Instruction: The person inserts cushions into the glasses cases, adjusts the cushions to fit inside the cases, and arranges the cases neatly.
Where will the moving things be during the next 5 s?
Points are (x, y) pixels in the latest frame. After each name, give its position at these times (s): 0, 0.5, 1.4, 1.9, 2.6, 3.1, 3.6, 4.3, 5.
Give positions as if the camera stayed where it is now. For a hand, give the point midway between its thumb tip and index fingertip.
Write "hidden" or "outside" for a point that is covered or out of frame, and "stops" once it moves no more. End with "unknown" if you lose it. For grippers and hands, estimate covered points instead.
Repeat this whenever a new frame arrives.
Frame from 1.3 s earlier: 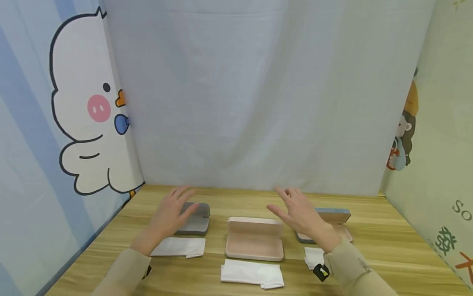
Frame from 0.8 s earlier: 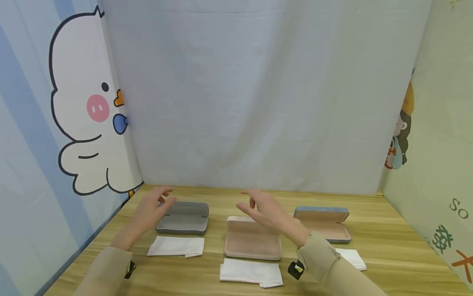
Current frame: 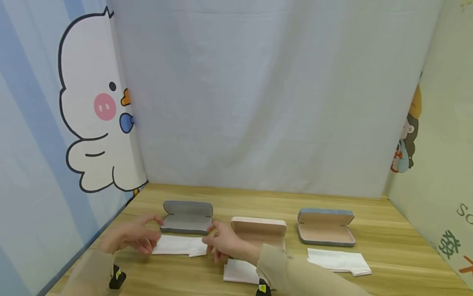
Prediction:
folded white cloth: (180, 245) (181, 245) (183, 246) (182, 242) (181, 223) (185, 219) (187, 221) stops
left hand: (165, 225) (162, 235) (165, 241) (165, 233) (164, 219) (169, 214) (170, 218) (166, 218) (166, 214)
right hand: (204, 230) (202, 242) (204, 249) (202, 245) (199, 223) (204, 219) (206, 221) (212, 215) (208, 217)

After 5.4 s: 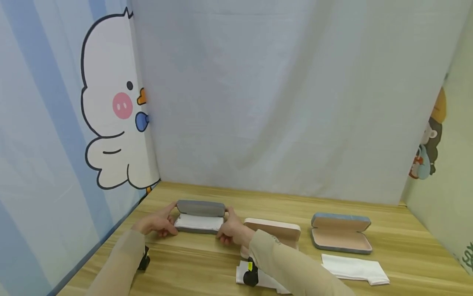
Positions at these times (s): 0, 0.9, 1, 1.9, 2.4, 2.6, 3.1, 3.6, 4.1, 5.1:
left hand: (178, 212) (178, 211) (178, 212) (178, 211) (181, 213) (181, 213) (181, 215) (181, 214) (180, 213) (214, 212)
right hand: (218, 217) (216, 218) (216, 218) (216, 218) (216, 218) (216, 218) (215, 218) (215, 218) (216, 219) (231, 208)

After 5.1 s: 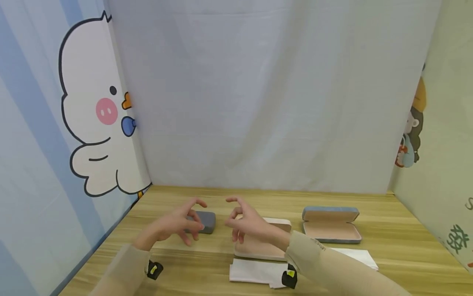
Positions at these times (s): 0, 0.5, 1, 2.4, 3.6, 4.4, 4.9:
folded white cloth: (260, 273) (260, 273) (260, 273) (262, 274) (263, 242) (262, 245) (262, 246)
left hand: (206, 212) (221, 229) (228, 248) (235, 266) (239, 237) (237, 238) (235, 240)
right hand: (222, 207) (252, 218) (274, 244) (279, 268) (280, 236) stops

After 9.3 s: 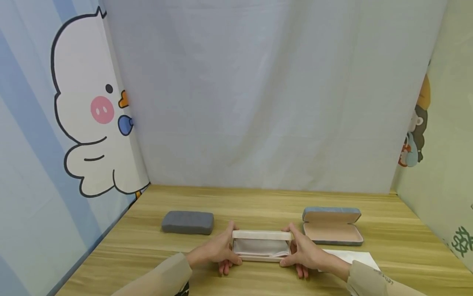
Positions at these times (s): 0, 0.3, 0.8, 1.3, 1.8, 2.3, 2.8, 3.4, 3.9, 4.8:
left hand: (239, 241) (239, 242) (239, 243) (238, 243) (238, 241) (257, 228) (298, 244) (310, 253) (313, 256) (311, 251)
right hand: (274, 241) (274, 240) (274, 241) (275, 244) (276, 240) (288, 226) (324, 224) (356, 246) (353, 250) (352, 247)

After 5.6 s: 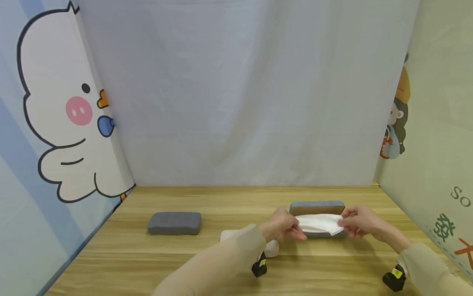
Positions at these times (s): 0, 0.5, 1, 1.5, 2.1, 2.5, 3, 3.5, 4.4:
blue glasses case: (317, 218) (317, 218) (317, 218) (317, 218) (322, 219) (326, 219) (329, 219) (328, 219) (331, 223)
left hand: (294, 221) (291, 218) (291, 223) (282, 213) (289, 220) (294, 220) (299, 219) (301, 219) (303, 222)
right hand: (329, 219) (329, 220) (332, 222) (335, 217) (334, 215) (339, 214) stops

